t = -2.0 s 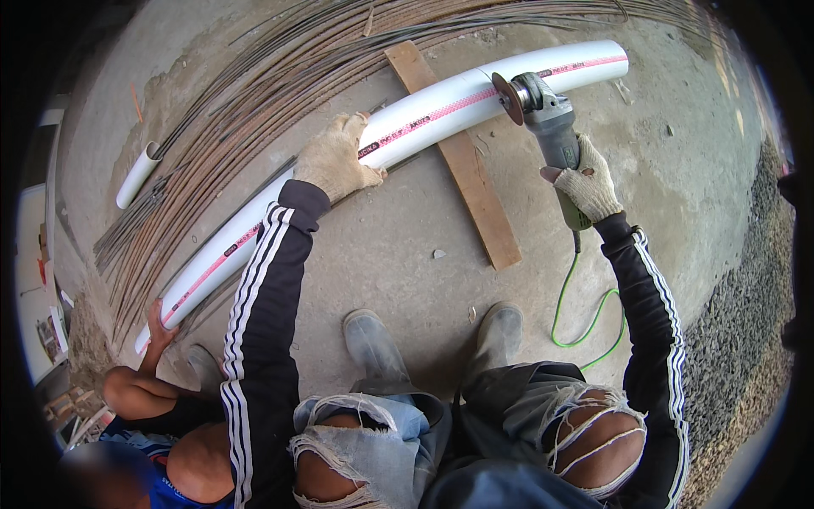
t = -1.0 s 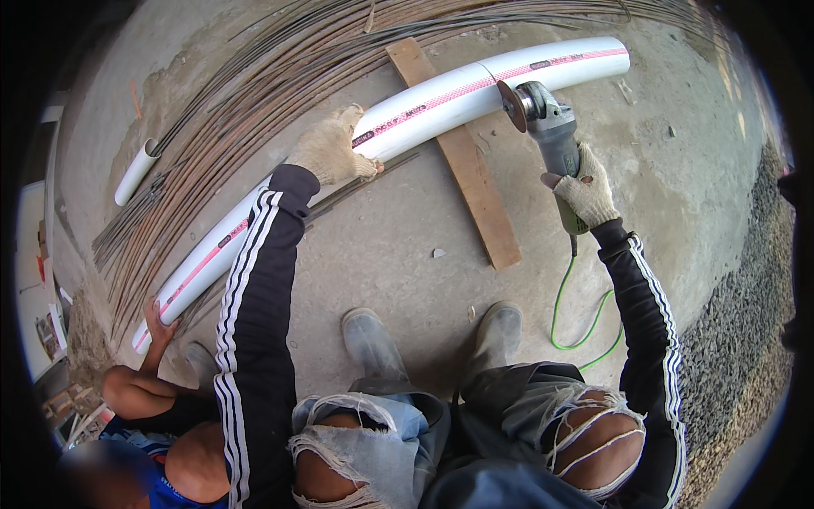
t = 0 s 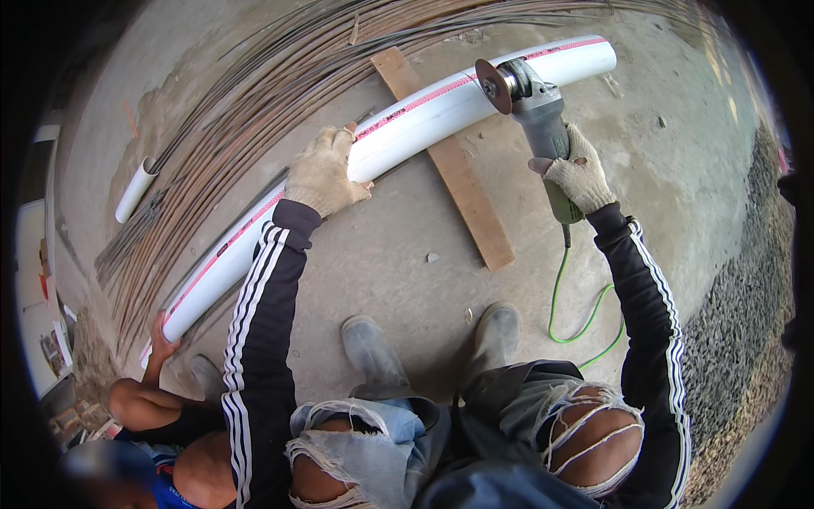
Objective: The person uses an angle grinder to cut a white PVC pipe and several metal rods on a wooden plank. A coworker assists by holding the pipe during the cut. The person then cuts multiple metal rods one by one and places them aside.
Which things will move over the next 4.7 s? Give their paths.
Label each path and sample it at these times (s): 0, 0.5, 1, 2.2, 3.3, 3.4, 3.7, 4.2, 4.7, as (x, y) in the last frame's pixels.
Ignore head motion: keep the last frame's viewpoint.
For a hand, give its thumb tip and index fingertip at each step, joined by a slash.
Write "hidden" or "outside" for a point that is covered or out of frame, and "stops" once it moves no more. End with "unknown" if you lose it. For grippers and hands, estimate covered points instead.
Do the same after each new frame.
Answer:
long white PVC pipe: (354, 153) (352, 154) (353, 154) (348, 150) (348, 136) (348, 137) (352, 147) stops
left hand: (365, 186)/(348, 127) (362, 188)/(347, 126) (366, 186)/(348, 125) (360, 183)/(341, 124) (357, 166)/(341, 106) (358, 165)/(341, 106) (361, 178)/(348, 120) stops
right hand: (533, 165)/(548, 134) (530, 158)/(548, 132) (532, 158)/(549, 132) (533, 167)/(548, 134) (536, 177)/(553, 155) (537, 177)/(553, 157) (537, 166)/(553, 143) (528, 154)/(545, 124) (532, 154)/(545, 124)

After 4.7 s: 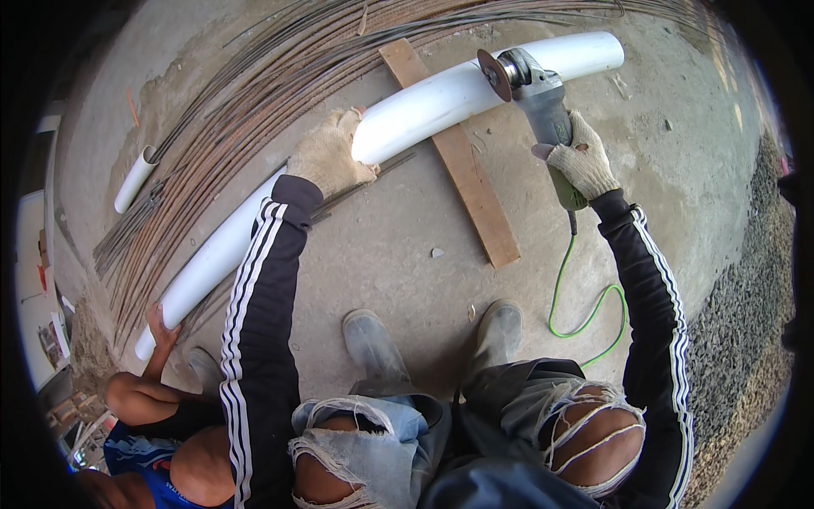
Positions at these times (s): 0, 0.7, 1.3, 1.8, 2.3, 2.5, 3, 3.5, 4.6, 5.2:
left hand: (370, 167)/(356, 111) (370, 169)/(352, 110) (371, 167)/(352, 111) (366, 154)/(349, 88) (369, 160)/(356, 104) (370, 162)/(357, 107) (371, 163)/(357, 107) (372, 165)/(356, 106) (370, 164)/(353, 105) (375, 159)/(355, 94)

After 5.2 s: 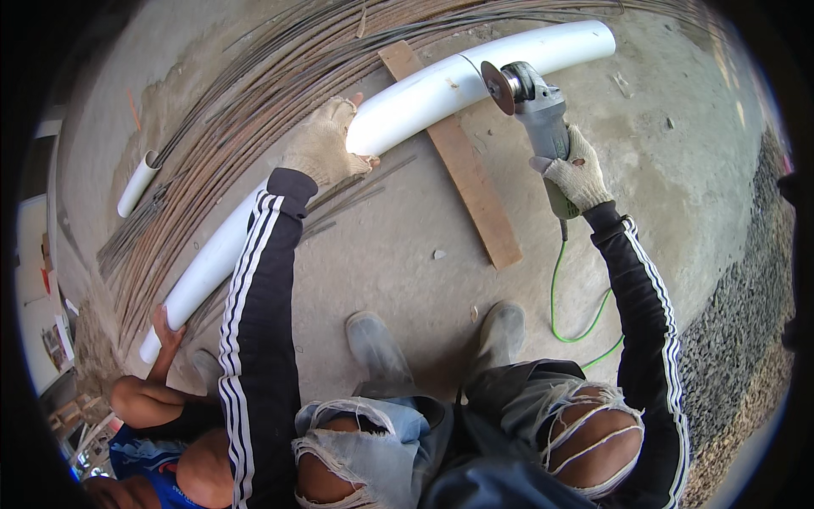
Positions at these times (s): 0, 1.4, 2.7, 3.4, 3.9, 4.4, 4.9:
angle grinder: (546, 129) (536, 108) (536, 107) (536, 116) (540, 118) (537, 109) (536, 108)
left hand: (374, 161)/(353, 97) (365, 170)/(346, 114) (367, 172)/(344, 113) (371, 169)/(348, 116) (368, 158)/(346, 100) stops
right hand: (534, 162)/(550, 129) (524, 142)/(541, 116) (528, 144)/(544, 114) (530, 154)/(544, 122) (531, 156)/(547, 127) (526, 144)/(541, 118) (524, 143)/(540, 119)

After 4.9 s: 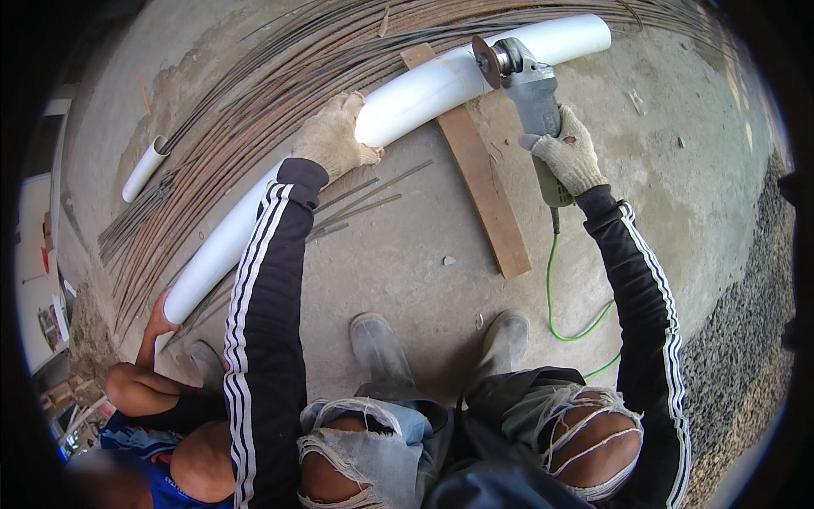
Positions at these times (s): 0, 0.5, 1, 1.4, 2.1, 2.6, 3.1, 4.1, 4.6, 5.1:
angle grinder: (537, 108) (535, 111) (535, 119) (533, 112) (534, 122) (617, 174) (603, 179) (617, 182) (625, 208) (615, 193)
long white PVC pipe: (357, 126) (358, 124) (317, 151) (311, 156) (309, 157) (259, 145) (219, 196) stops
short white PVC pipe piece: hidden hidden (543, 60) (543, 60) (543, 60) (543, 60) (543, 60) (534, 60) (510, 27) (206, 173)
left hand: (378, 152)/(359, 97) (379, 148)/(360, 95) (374, 146)/(359, 94) (375, 147)/(360, 95) (376, 147)/(356, 97) (302, 123)/(275, 85) (398, 256)/(396, 239) (498, 102)/(489, 53) (511, 97)/(467, 64) (296, 224)/(246, 210)
right hand: (524, 140)/(540, 119) (522, 143)/(541, 125) (525, 148)/(538, 135) (520, 140)/(534, 126) (522, 151)/(538, 137) (597, 190)/(612, 176) (582, 198)/(595, 183) (597, 198)/(611, 188) (608, 220)/(617, 214) (598, 208)/(609, 195)

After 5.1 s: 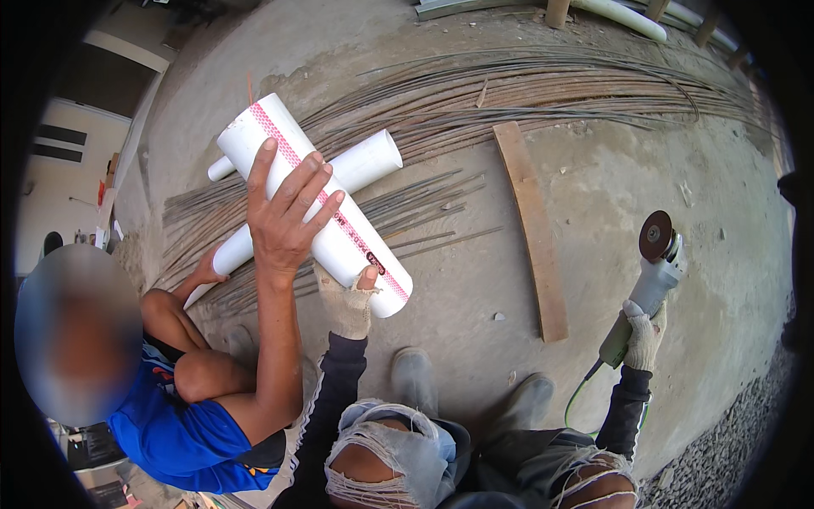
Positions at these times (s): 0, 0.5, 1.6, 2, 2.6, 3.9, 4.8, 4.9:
angle grinder: (650, 290) (626, 272) (600, 247) (599, 249) (657, 244) (662, 292) (669, 286) (668, 286)
left hand: (372, 265)/(329, 238) (340, 258)/(349, 248) (575, 334)/(563, 332) (573, 322)/(570, 311) (562, 351)/(619, 305) (479, 348)/(510, 327) (439, 339)/(468, 313) (439, 338)/(468, 312)
right hand: (632, 303)/(645, 291) (603, 293)/(619, 279) (577, 264)/(588, 259) (584, 263)/(580, 253) (653, 231)/(642, 225) (656, 288)/(659, 289) (648, 296)/(662, 301) (647, 297)/(662, 301)

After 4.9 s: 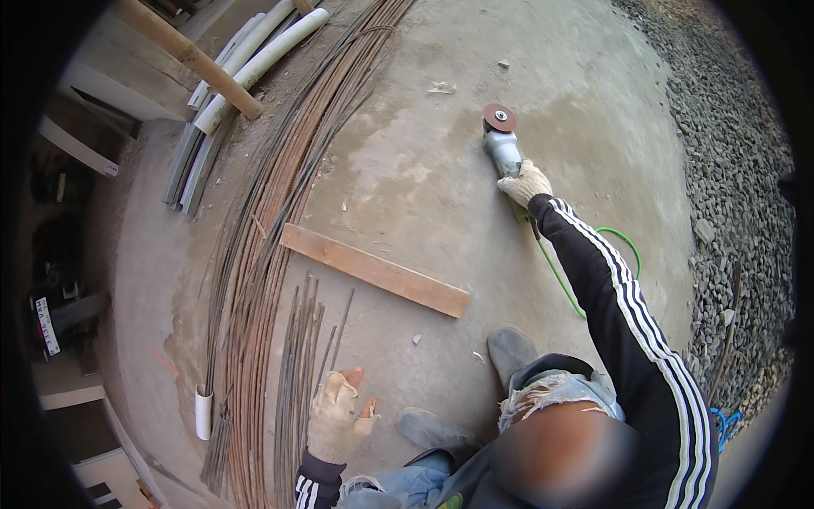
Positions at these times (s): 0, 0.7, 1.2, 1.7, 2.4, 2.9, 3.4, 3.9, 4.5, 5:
angle grinder: (505, 155) (484, 157) stops
bunch of thin gray metal rods: hidden hidden (301, 127) (301, 127) (301, 127) (301, 127) (278, 197) (311, 171) (300, 182) (361, 178)
left hand: (370, 404)/(359, 375) (347, 426)/(189, 302) (163, 326)/(143, 302) (207, 366)/(215, 348) (222, 391)/(217, 381) (250, 332)/(239, 320) (250, 312)/(241, 298) (272, 286)/(260, 280) (266, 278)/(257, 275) (322, 288)/(313, 291)
right hand: (503, 183)/(522, 166) (280, 72)/(277, 87) (149, 216)/(156, 222) (170, 316)/(171, 289) (422, 266)/(417, 252) (377, 237)/(383, 232) (347, 240)/(357, 237) (351, 240)/(359, 234) (365, 212)/(374, 216) (333, 173)/(337, 179)

